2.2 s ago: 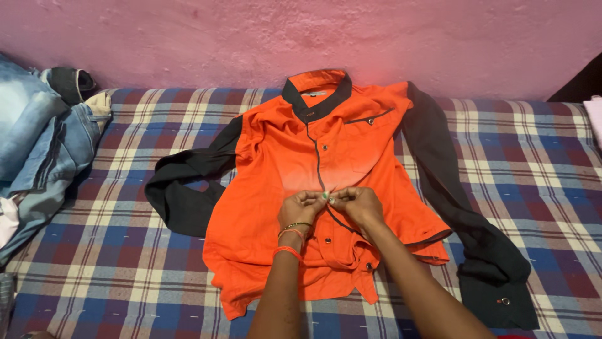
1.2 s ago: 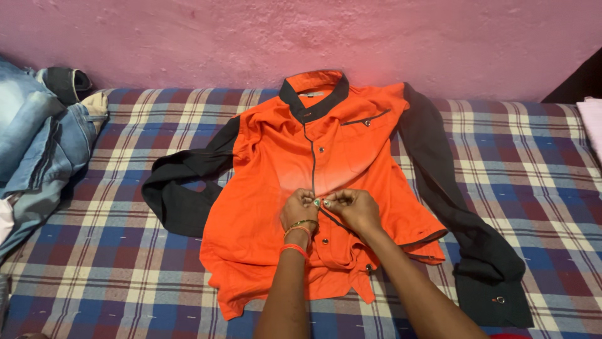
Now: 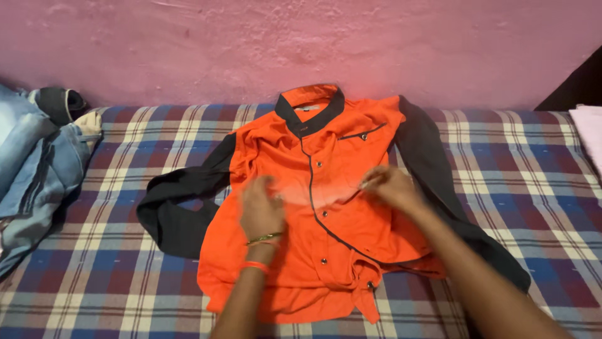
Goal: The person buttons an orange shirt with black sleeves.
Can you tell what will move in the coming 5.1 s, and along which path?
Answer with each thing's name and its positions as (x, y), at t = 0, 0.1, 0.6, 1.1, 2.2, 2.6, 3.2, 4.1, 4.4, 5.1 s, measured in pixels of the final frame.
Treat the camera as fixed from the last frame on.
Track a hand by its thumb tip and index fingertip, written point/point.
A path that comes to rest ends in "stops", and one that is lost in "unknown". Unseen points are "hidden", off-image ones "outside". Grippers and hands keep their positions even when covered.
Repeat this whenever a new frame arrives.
orange shirt with black sleeves: (315, 202) (315, 202) (314, 173) (312, 180) (314, 186) (310, 185) stops
left hand: (278, 198)/(270, 181) (252, 190)/(233, 171) (244, 130)/(207, 107) (299, 228)/(296, 208) (308, 215)/(303, 213) (321, 200)/(325, 202) (329, 203)/(328, 205) (330, 206)/(329, 207) (327, 206)/(325, 207) (323, 210)/(324, 206)
right hand: (364, 187)/(365, 182) (383, 165)/(392, 158) (377, 116)/(382, 109) (394, 207)/(408, 189) (354, 210)/(353, 204) (349, 195)/(357, 191) (339, 208)/(340, 204) (339, 209)/(337, 204) (343, 200)/(336, 206) (335, 212)/(333, 207)

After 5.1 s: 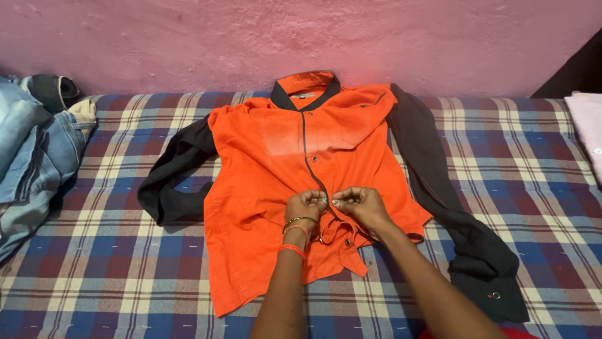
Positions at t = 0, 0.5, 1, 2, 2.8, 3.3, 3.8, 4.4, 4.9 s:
orange shirt with black sleeves: (309, 178) (309, 179) (308, 180) (312, 177) (312, 165) (313, 172) (311, 175) (304, 176) (302, 174)
left hand: (324, 202)/(325, 198) (329, 195)/(324, 201) (325, 194)/(323, 197) (260, 185)/(235, 170) (243, 211)/(229, 210) (264, 221)/(262, 209) (329, 219)/(314, 220) (346, 230)/(336, 225) (332, 214)/(334, 213)
right hand: (336, 204)/(335, 199) (333, 205)/(334, 201) (333, 205)/(333, 200) (381, 159)/(401, 151) (392, 183)/(399, 183) (416, 200)/(413, 187) (356, 214)/(355, 203) (360, 213)/(368, 213) (369, 196)/(374, 192)

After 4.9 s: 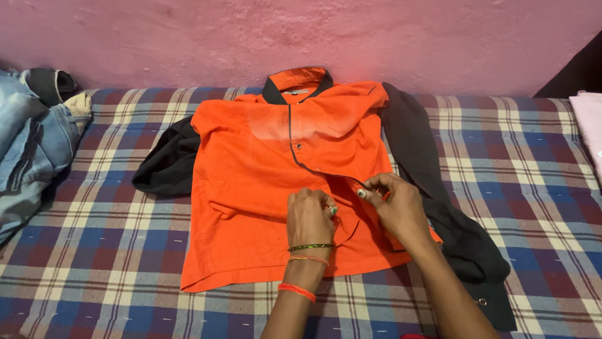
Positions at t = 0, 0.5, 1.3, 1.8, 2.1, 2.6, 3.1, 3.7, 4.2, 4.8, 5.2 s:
right hand: (363, 195)/(369, 191) (349, 212)/(352, 207) (346, 214)/(351, 208) (350, 211)/(353, 205) (346, 212)/(349, 205) (347, 208)/(341, 210) (343, 214)/(343, 215) stops

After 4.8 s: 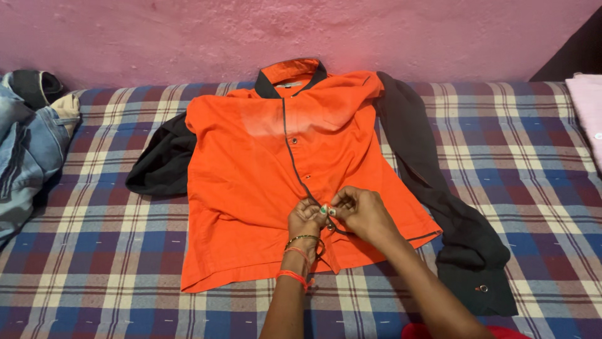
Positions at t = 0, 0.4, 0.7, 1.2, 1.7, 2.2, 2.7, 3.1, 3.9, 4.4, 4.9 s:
orange shirt with black sleeves: (293, 171) (293, 172) (291, 171) (294, 173) (297, 175) (297, 177) (290, 174) (300, 170) (296, 159) stops
left hand: (326, 207)/(319, 202) (326, 207)/(319, 202) (325, 207)/(312, 200) (327, 213)/(312, 203) (329, 214)/(313, 203) (329, 215)/(312, 203) (292, 214)/(287, 202) (228, 218)/(206, 211) (335, 220)/(330, 196) (359, 197)/(356, 192) (292, 230)/(277, 216)
right hand: (332, 211)/(336, 208) (334, 210)/(334, 208) (337, 206)/(341, 207) (339, 212)/(343, 212) (341, 212)/(344, 213) (342, 211)/(343, 214) (367, 190)/(368, 184) (380, 172)/(393, 165) (362, 200)/(364, 172) (370, 216)/(364, 178) (377, 202)/(371, 190)

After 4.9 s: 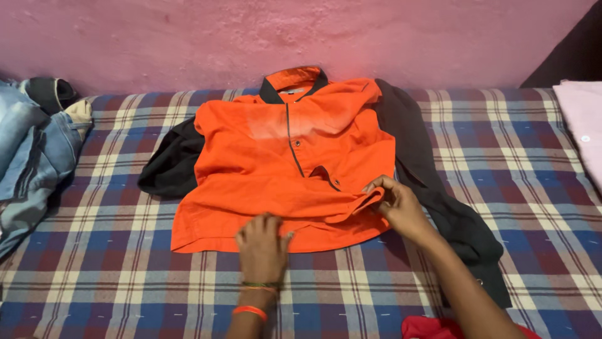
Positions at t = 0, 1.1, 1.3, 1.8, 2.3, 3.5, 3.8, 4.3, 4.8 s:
left hand: (293, 235)/(279, 221) (362, 235)/(351, 229) (362, 247)/(353, 239) (339, 227)/(333, 230) (338, 223)/(333, 222) (342, 223)/(339, 218) (343, 225)/(338, 220) (347, 226)/(341, 223) (348, 230)/(345, 224)
right hand: (376, 209)/(369, 196) (375, 219)/(371, 194) (383, 218)/(373, 199) (407, 187)/(393, 181) (376, 217)/(381, 196) (382, 202)/(381, 194) (389, 197)/(394, 196) (354, 213)/(358, 216) (359, 209)/(363, 209)

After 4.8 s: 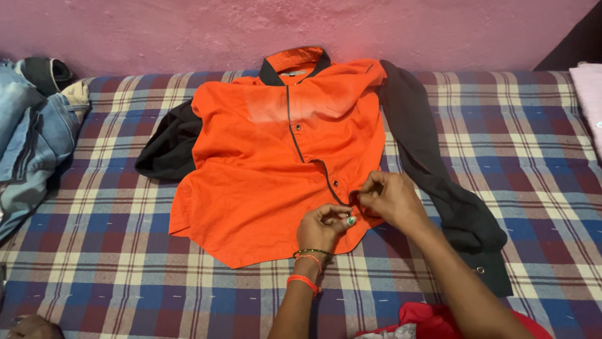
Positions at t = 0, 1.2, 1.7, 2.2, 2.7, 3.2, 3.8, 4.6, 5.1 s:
orange shirt with black sleeves: (293, 155) (291, 155) (291, 156) (292, 157) (293, 157) (293, 158) (295, 157) (297, 158) (304, 170)
left hand: (353, 219)/(350, 213) (345, 216)/(343, 212) (340, 214)/(339, 208) (342, 217)/(338, 209) (340, 207)/(338, 206) (337, 207)/(334, 204) (337, 212)/(335, 202) (243, 215)/(209, 206) (208, 237)/(193, 235)
right hand: (364, 198)/(368, 197) (352, 210)/(353, 208) (351, 207)/(351, 211) (352, 211)/(352, 214) (348, 212)/(349, 207) (346, 211)/(347, 206) (349, 210)/(347, 206) (385, 198)/(400, 191) (400, 214)/(410, 187)

